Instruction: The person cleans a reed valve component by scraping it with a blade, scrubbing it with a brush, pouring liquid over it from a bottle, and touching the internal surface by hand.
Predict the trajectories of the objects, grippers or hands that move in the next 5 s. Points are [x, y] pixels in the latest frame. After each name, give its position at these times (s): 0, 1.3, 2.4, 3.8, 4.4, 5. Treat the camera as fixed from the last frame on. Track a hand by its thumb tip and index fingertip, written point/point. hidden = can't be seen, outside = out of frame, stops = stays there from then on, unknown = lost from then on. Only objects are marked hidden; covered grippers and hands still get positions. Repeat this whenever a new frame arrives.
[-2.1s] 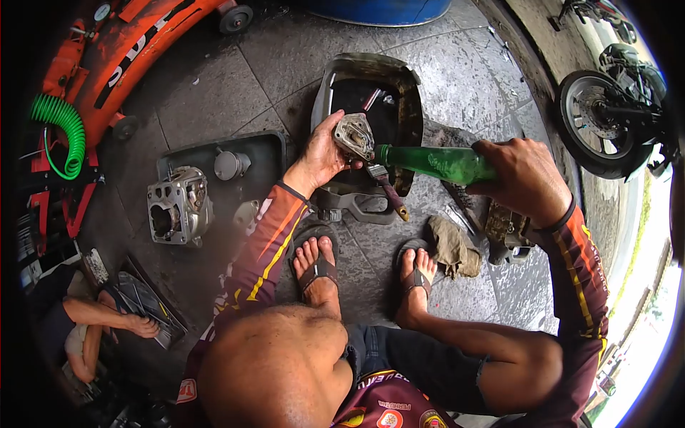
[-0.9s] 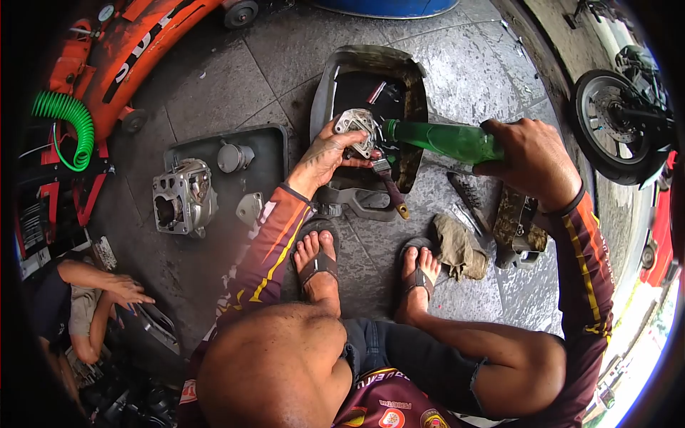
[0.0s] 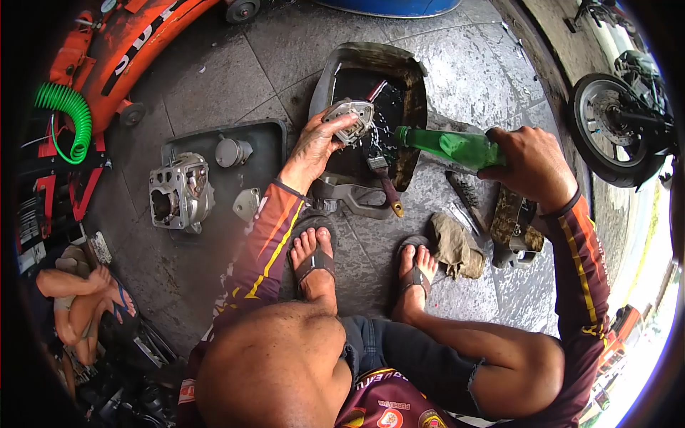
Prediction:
silver metal reed valve housing: [350, 120] [352, 110] [355, 116] [367, 128] [364, 123] [368, 122]
green plastic bottle: [458, 148] [461, 139] [456, 145] [463, 142] [469, 142] [472, 139]
left hand: [353, 115]/[358, 109] [338, 100]/[354, 94] [327, 100]/[362, 99] [363, 118]/[367, 116] [378, 143]/[362, 97] [377, 148]/[367, 88]
right hand: [485, 172]/[499, 146] [491, 168]/[504, 138] [486, 172]/[499, 142] [497, 170]/[508, 143] [504, 171]/[514, 140] [507, 169]/[515, 140]

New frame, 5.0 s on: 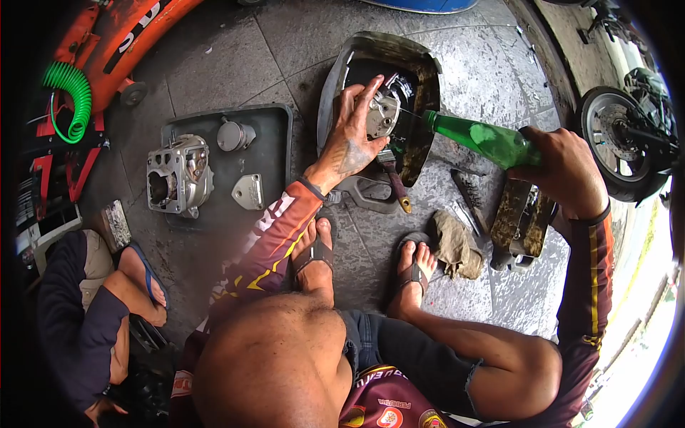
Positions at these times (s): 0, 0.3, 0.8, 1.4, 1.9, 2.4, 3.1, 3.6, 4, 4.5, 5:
silver metal reed valve housing: [380, 113] [379, 113] [379, 111] [372, 101] [376, 103] [362, 95] [363, 107] [362, 100] [370, 113] [368, 109] [370, 104]
green plastic bottle: [486, 140] [478, 143] [477, 141] [474, 152] [470, 152] [471, 153] [473, 149] [473, 155] [471, 157] [465, 160] [472, 156]
left hand: [387, 141]/[383, 78] [389, 139]/[377, 75] [388, 137]/[374, 73] [381, 124]/[366, 67] [386, 127]/[371, 71] [385, 113]/[343, 58] [370, 95]/[350, 82] [371, 88]/[349, 75] [354, 83]/[372, 81] [347, 82]/[373, 77] [344, 88]/[372, 86]
right hand: [518, 173]/[529, 146] [513, 176]/[525, 148] [512, 174]/[522, 143] [507, 183]/[520, 156] [507, 184]/[519, 157] [506, 186]/[519, 158] [508, 184]/[523, 154] [509, 186]/[523, 159] [506, 192]/[519, 158] [500, 194]/[513, 160] [508, 189]/[519, 157]

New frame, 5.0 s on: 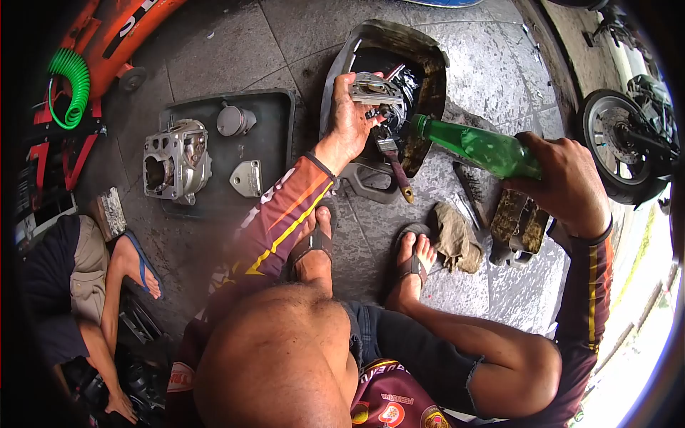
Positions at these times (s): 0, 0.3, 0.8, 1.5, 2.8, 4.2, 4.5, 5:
silver metal reed valve housing: [376, 91] [371, 87] [370, 90] [379, 96] [378, 87] [399, 105] [390, 116] [389, 119]
green plastic bottle: [479, 147] [466, 159] [481, 143] [473, 153] [480, 142] [480, 135] stops
left hand: [350, 73]/[378, 74] [346, 71]/[378, 69] [361, 79]/[370, 70] [345, 66]/[383, 64] [389, 99]/[392, 85] [394, 97]/[398, 81] [379, 82]/[395, 93] [371, 74]/[400, 93]
right hand: [514, 181]/[527, 150] [501, 192]/[516, 161] [514, 177]/[526, 147] [510, 186]/[522, 153] [516, 177]/[527, 146] [515, 172]/[527, 140] [512, 171]/[523, 139] unknown

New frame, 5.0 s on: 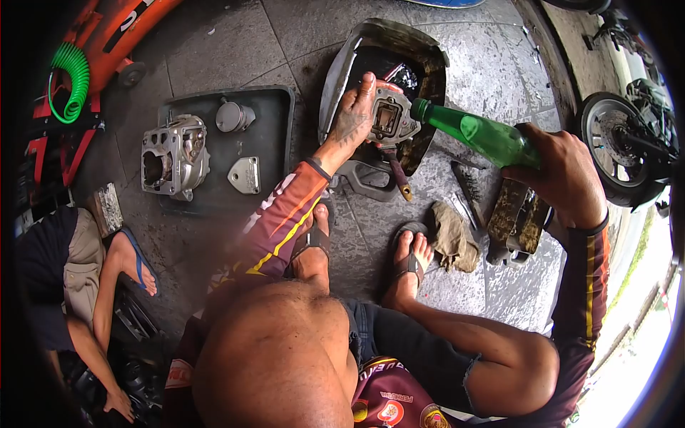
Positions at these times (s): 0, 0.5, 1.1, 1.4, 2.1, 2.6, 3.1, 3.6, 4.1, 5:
silver metal reed valve housing: [390, 117] [385, 106] [380, 94] [380, 90] [383, 84] [383, 100] [382, 109] [380, 106] [374, 114] [380, 119]
green plastic bottle: [479, 135] [479, 135] [479, 135] [480, 127] [530, 160] [522, 141] [498, 131] stops
thin metal scraping blade: [463, 208] [463, 208] [463, 208] [463, 208] [463, 208] [463, 208] [463, 208] [463, 208] [468, 209] [482, 213]
left hand: [372, 72]/[400, 91] [401, 95]/[391, 90] [395, 93]/[382, 80] [391, 93]/[377, 75] [386, 84]/[381, 56] [384, 99]/[380, 81] [356, 81]/[388, 91] [359, 82]/[386, 82] [354, 86]/[383, 87] [350, 83]/[386, 84]

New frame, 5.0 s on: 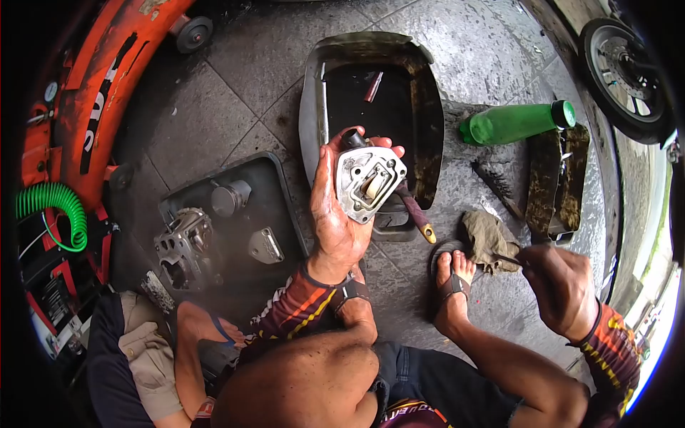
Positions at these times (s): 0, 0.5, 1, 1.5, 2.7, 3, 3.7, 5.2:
silver metal reed valve housing: [368, 181] [353, 173] [318, 166] [322, 165] [340, 169] [335, 165] [330, 168] [324, 167]
thin metal scraping blade: [511, 259] [382, 175] hidden hidden hidden hidden hidden hidden
left hand: [317, 151]/[361, 131] [296, 163]/[330, 127] [260, 165]/[288, 129] [273, 160]/[298, 130] [291, 156]/[315, 132] [285, 152]/[310, 128] [286, 156]/[306, 135] [260, 152]/[303, 125]
right hand: [527, 271]/[526, 257] [397, 203]/[380, 165] [393, 125]/[386, 118] [386, 140]/[385, 136] [357, 212]/[336, 166] [354, 211]/[336, 167] [345, 221]/[325, 176] [356, 210]/[328, 167]

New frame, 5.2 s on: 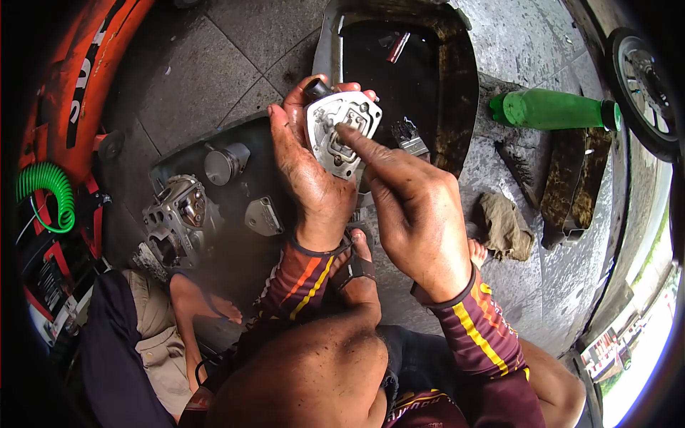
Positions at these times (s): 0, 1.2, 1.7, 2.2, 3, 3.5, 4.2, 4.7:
silver metal reed valve housing: [341, 131] [340, 129] [342, 132] [347, 129] [344, 135] [338, 134] [345, 134] [357, 144]
left hand: [262, 109]/[317, 79] [253, 107]/[313, 75] [260, 107]/[319, 78] [264, 99]/[327, 74] [268, 106]/[326, 80] [258, 111]/[313, 79] [282, 102]/[333, 75] [296, 98]/[356, 80]
right hand: [381, 186]/[350, 131] [388, 193]/[359, 144] [387, 197]/[357, 150] [392, 189]/[366, 144] [387, 201]/[357, 159] [383, 198]/[356, 153] [388, 197]/[363, 150] [427, 174]/[407, 137]

